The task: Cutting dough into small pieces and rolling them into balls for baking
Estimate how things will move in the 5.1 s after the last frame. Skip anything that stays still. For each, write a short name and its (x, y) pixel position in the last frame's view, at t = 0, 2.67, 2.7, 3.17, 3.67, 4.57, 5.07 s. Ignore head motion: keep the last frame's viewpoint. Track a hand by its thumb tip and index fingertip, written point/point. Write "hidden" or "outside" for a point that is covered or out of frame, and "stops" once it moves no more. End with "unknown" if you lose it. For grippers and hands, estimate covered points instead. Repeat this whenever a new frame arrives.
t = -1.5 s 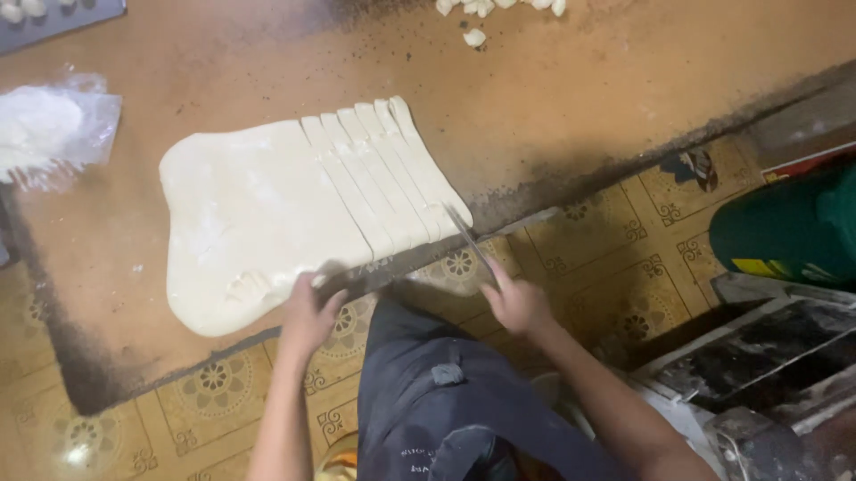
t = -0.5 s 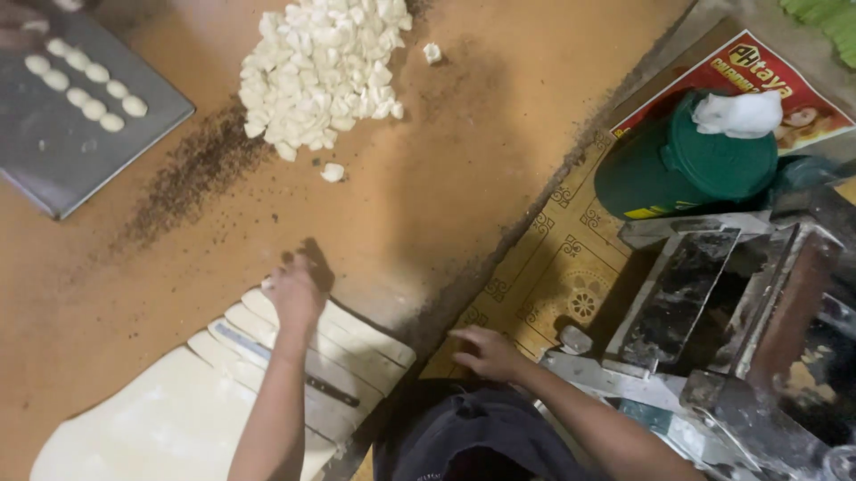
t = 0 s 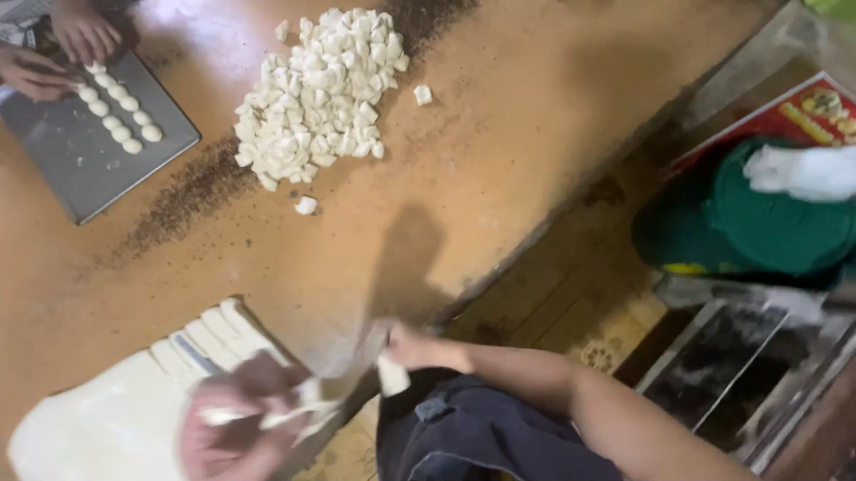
long dough strip: (318, 398) hidden hidden hidden (478, 217) (463, 221) (466, 219)
right hand: (379, 349)/(361, 350) outside outside outside outside outside outside

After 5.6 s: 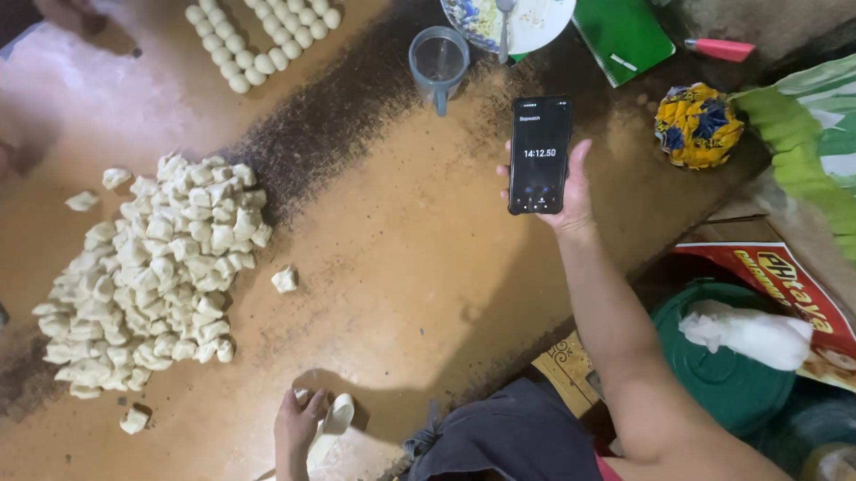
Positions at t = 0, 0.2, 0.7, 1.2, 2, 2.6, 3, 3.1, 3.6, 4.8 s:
black smartphone: (539, 155) (552, 129) (604, 82) stops
long dough strip: (325, 437) (328, 427) (328, 423) (327, 420) (336, 412) outside outside outside outside outside
right hand: (588, 143)/(519, 132) (593, 112)/(542, 106) (630, 61)/(620, 74) (614, 91)/(637, 87) (436, 293)/(428, 287) (406, 333)/(397, 330) (352, 415)/(343, 388) (338, 420)/(333, 393) outside outside

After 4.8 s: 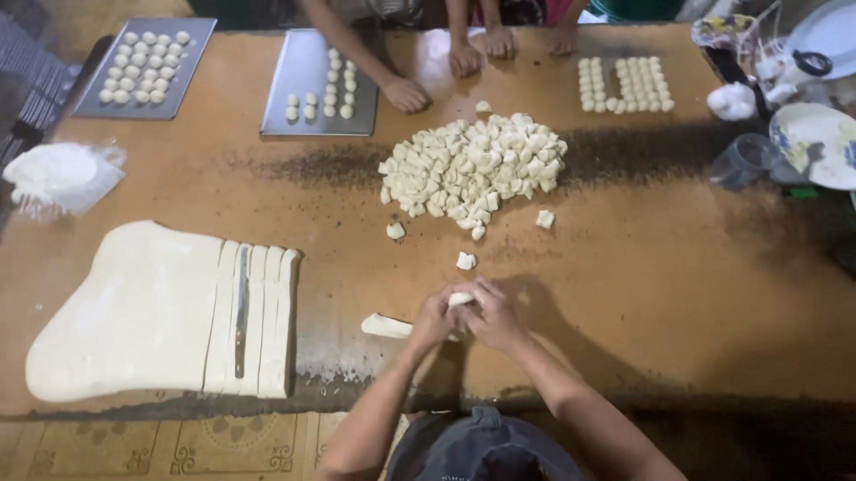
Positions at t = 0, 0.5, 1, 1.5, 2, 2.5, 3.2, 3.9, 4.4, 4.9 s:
long dough strip: (401, 327) (404, 339) (417, 328) (390, 326) (391, 323) (404, 327) (371, 300) (371, 266) (414, 308) (409, 301)
left hand: (469, 311)/(476, 295) (462, 325)/(474, 276) (471, 335)/(483, 281) (453, 328)/(457, 290) (462, 321)/(458, 319) (465, 326)/(466, 331) (421, 310)/(424, 280) (388, 310)/(392, 260) (429, 312)/(433, 296) (413, 328)/(414, 326)
right hand: (455, 311)/(459, 302) (458, 319)/(461, 309) (471, 323)/(480, 310) (454, 305)/(465, 281) (454, 296)/(467, 273) (454, 287)/(462, 273) (427, 291)/(443, 262) (390, 300)/(397, 269) (422, 287)/(433, 262) (413, 284)/(427, 283)

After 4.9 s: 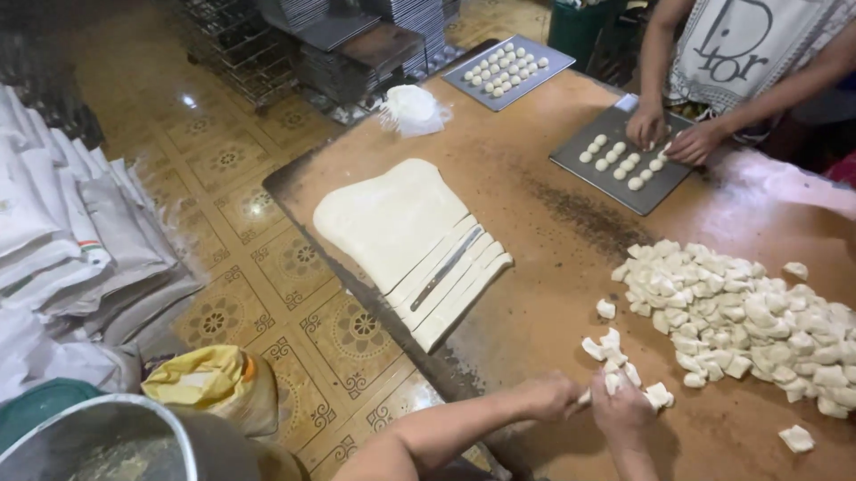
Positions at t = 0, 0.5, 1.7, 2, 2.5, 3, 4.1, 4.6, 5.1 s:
long dough strip: (598, 389) (550, 340) hidden hidden hidden hidden hidden hidden hidden
long dough strip: (467, 299) (467, 299) (467, 299) (467, 299) (467, 299) (468, 298) (511, 310) (492, 332) (497, 325)
handful of dough pieces: (623, 365) (623, 365) (612, 372) (634, 301) hidden hidden hidden hidden hidden
left hand: (571, 412)/(572, 410) (548, 346)/(565, 345) (567, 341)/(576, 313) (633, 310)/(645, 279) (516, 331)/(524, 334) (451, 309)/(468, 272) (558, 348)/(572, 332) (523, 373)/(520, 378) (528, 362)/(532, 361)
right hand: (598, 375)/(610, 385) (552, 339)/(554, 334) (615, 401)/(668, 377) (636, 315)/(663, 288) (520, 309)/(527, 307) (464, 285)/(475, 284) (557, 326)/(574, 313) (546, 349)/(555, 367) (534, 339)/(544, 346)

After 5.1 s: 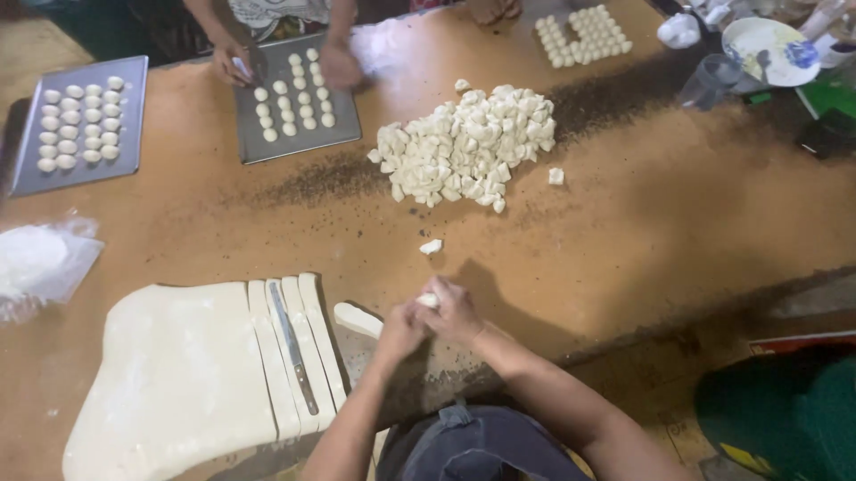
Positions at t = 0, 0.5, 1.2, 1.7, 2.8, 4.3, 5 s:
long dough strip: (374, 325) (369, 312) (364, 325) (359, 312) (349, 309) (393, 302) (394, 296)
left hand: (425, 320)/(425, 315) (430, 311)/(434, 278) (413, 307)/(418, 301) (401, 310)/(402, 280) (382, 320)/(381, 282) (400, 305)/(400, 278) (401, 304)/(404, 302)
right hand: (412, 305)/(423, 300) (422, 309)/(423, 303) (402, 295)/(407, 290) (389, 307)/(387, 298) (380, 305)/(384, 270) (387, 313)/(391, 290) (384, 294)/(386, 286)

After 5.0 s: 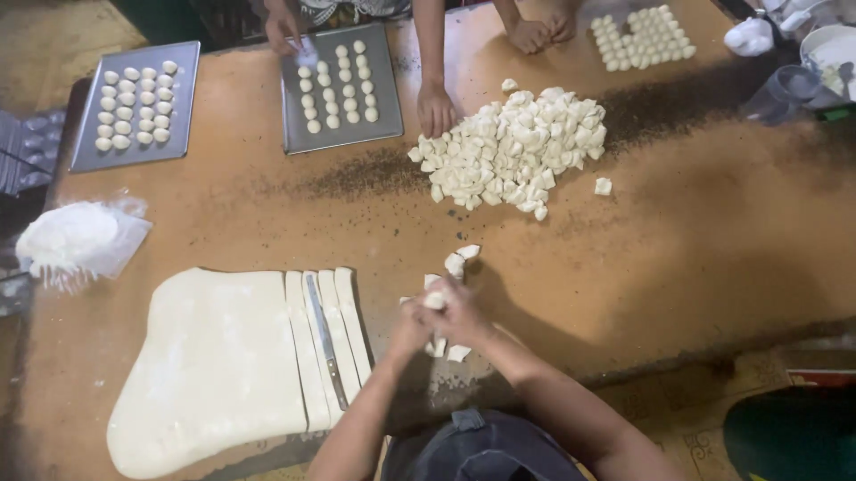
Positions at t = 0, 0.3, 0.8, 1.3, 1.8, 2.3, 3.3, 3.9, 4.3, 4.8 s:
long dough strip: (433, 302) (415, 301) (441, 330) (452, 311) (428, 299) (406, 292) hidden hidden hidden hidden
long dough strip: (354, 331) (354, 331) (354, 331) (354, 331) (354, 331) (354, 331) (354, 331) (354, 331) (357, 324) (469, 359)
handful of dough pieces: (451, 297) (451, 297) (451, 297) (451, 297) (451, 297) (451, 297) (443, 185) hidden hidden hidden
left hand: (442, 312)/(446, 311) (420, 318)/(418, 282) (446, 324)/(450, 324) (458, 331)/(450, 334) (437, 308)/(446, 294) (408, 303)/(416, 271) (445, 216)/(426, 174) (362, 289)/(358, 290) (311, 324)/(327, 309) (393, 375)/(393, 355)
right hand: (427, 301)/(429, 293) (429, 304)/(434, 274) (458, 292)/(460, 278) (440, 303)/(451, 304) (418, 299)/(421, 288) (396, 294)/(393, 277) (439, 206)/(451, 174) (426, 255)/(440, 232) (312, 260)/(325, 260) (463, 313)/(484, 303)

